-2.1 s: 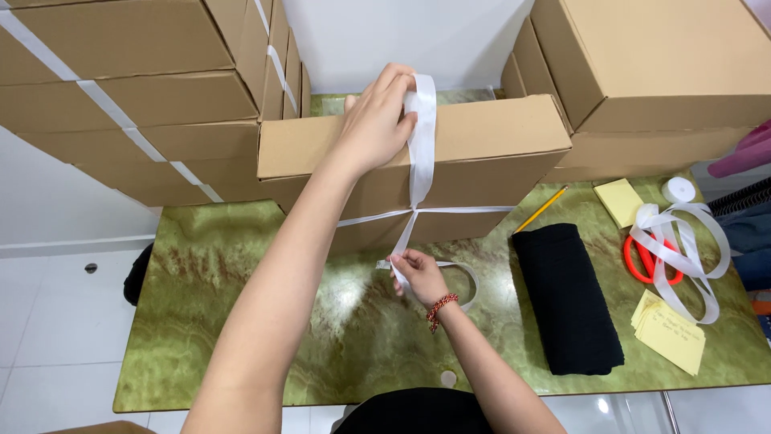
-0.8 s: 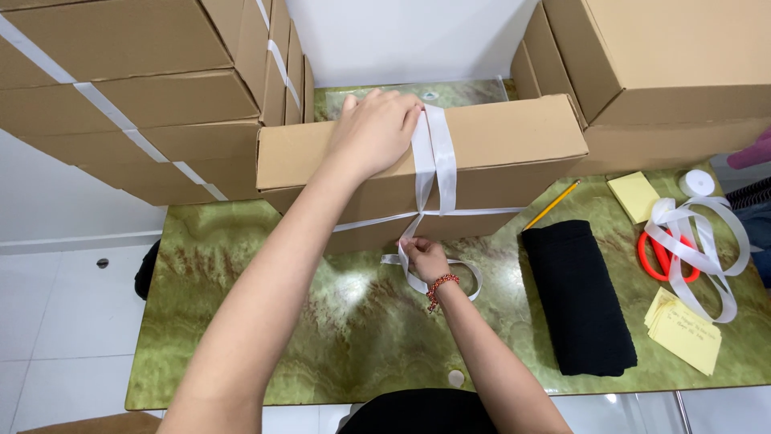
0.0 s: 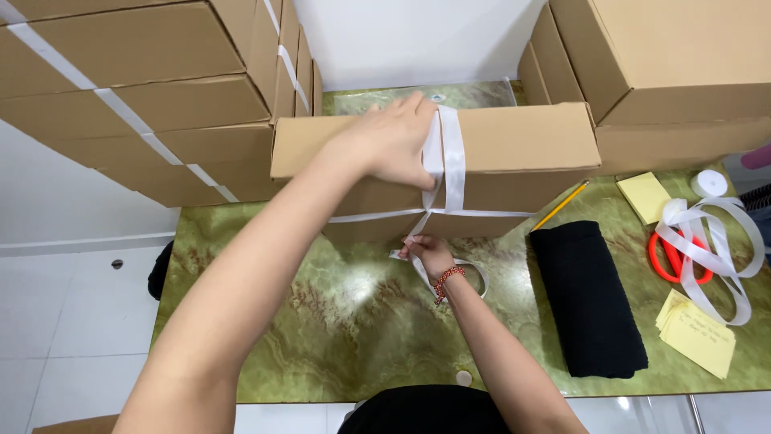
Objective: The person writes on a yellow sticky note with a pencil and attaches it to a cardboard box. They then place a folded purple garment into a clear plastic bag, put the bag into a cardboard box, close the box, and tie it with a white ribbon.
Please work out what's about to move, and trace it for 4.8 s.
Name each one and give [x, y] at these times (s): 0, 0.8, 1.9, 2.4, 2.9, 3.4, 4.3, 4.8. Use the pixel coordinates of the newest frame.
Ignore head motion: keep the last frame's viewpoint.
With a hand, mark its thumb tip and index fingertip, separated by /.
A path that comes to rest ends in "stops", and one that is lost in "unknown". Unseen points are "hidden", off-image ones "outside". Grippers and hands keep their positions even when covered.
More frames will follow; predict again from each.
brown cardboard box: [431, 176] [367, 171] [381, 359] [389, 324] [407, 290] stops
white ribbon length: [429, 211] [369, 179] [308, 364] [387, 290] [402, 280] [402, 288] [401, 276] [406, 280]
left hand: [431, 190]/[431, 119] [328, 142]/[313, 99] outside/[292, 345] [400, 404]/[402, 399] [424, 392]/[428, 375] [424, 343]/[406, 313] [396, 265]/[393, 268] [408, 263]/[404, 270]
right hand: [405, 240]/[404, 239] [431, 250]/[438, 264] [424, 245]/[396, 242] [406, 252]/[401, 245] [399, 277]/[401, 244] [396, 296]/[393, 288] [408, 291]/[412, 286] [393, 314]/[396, 315]

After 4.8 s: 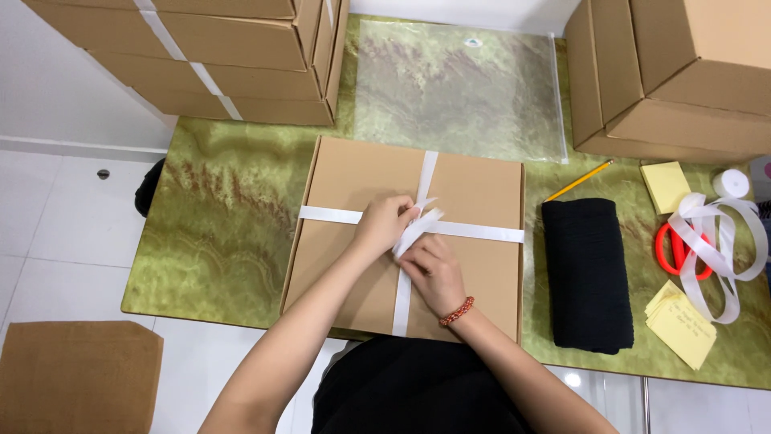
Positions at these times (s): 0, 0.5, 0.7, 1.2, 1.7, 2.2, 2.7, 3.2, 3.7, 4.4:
left hand: [417, 210]/[412, 218] [422, 209]/[416, 216] [422, 210]/[416, 216] [417, 209]/[416, 217] [412, 207]/[411, 217] [409, 208]/[407, 218] [408, 208]/[407, 217] [417, 228]/[408, 213] [407, 224]/[413, 226] [405, 226]/[409, 221]
right hand: [396, 258]/[399, 260] [395, 263]/[398, 267] [419, 258]/[423, 247] [518, 212]/[503, 235] [513, 204]/[494, 230] [502, 241]/[499, 258] [424, 217]/[431, 199] [431, 218]/[430, 219] [435, 227]/[431, 229] [408, 227]/[403, 226]

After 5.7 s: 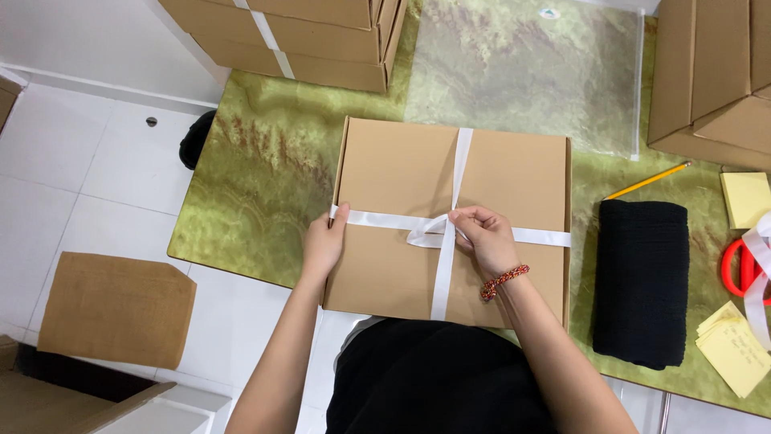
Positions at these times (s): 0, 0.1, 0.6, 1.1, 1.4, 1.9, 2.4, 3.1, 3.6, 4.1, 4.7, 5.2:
left hand: [347, 206]/[346, 226] [352, 208]/[336, 212] [447, 218]/[445, 229] [438, 223]/[438, 226] [442, 226]/[441, 231] [426, 223]/[433, 218] [411, 229]/[446, 226] [407, 231]/[447, 226] [409, 230]/[447, 225] [412, 232]/[448, 227] [413, 221]/[423, 204] [424, 223]/[423, 224]
right hand: [452, 216]/[449, 214] [452, 216]/[449, 213] [450, 215]/[447, 215] [459, 233]/[460, 239] [469, 234]/[471, 237] [476, 230]/[478, 215] [479, 223]/[487, 222] [485, 229]/[486, 222] [485, 220]/[481, 205] [455, 227]/[453, 215] [455, 223]/[458, 219] [457, 239]/[449, 234]

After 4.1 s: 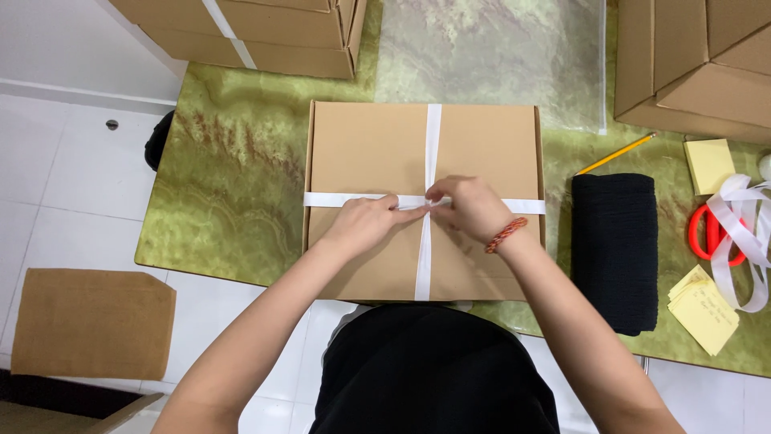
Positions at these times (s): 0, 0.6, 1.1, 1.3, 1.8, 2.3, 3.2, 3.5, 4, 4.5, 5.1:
left hand: [390, 219]/[426, 211] [390, 207]/[399, 190] [400, 209]/[400, 209] [406, 210]/[406, 212] [418, 202]/[414, 206] [429, 208]/[427, 210] [421, 202]/[416, 200] [413, 192]/[406, 192] [423, 199]/[417, 199] [430, 214]/[425, 212] [428, 211]/[422, 212]
right hand: [433, 211]/[430, 198] [433, 207]/[435, 202] [435, 222]/[427, 218] [437, 229]/[427, 221] [443, 218]/[429, 213] [444, 218]/[438, 213] [448, 210]/[447, 211] [441, 210]/[441, 210] [449, 216]/[446, 216] [449, 235]/[451, 234] [461, 225]/[461, 222]

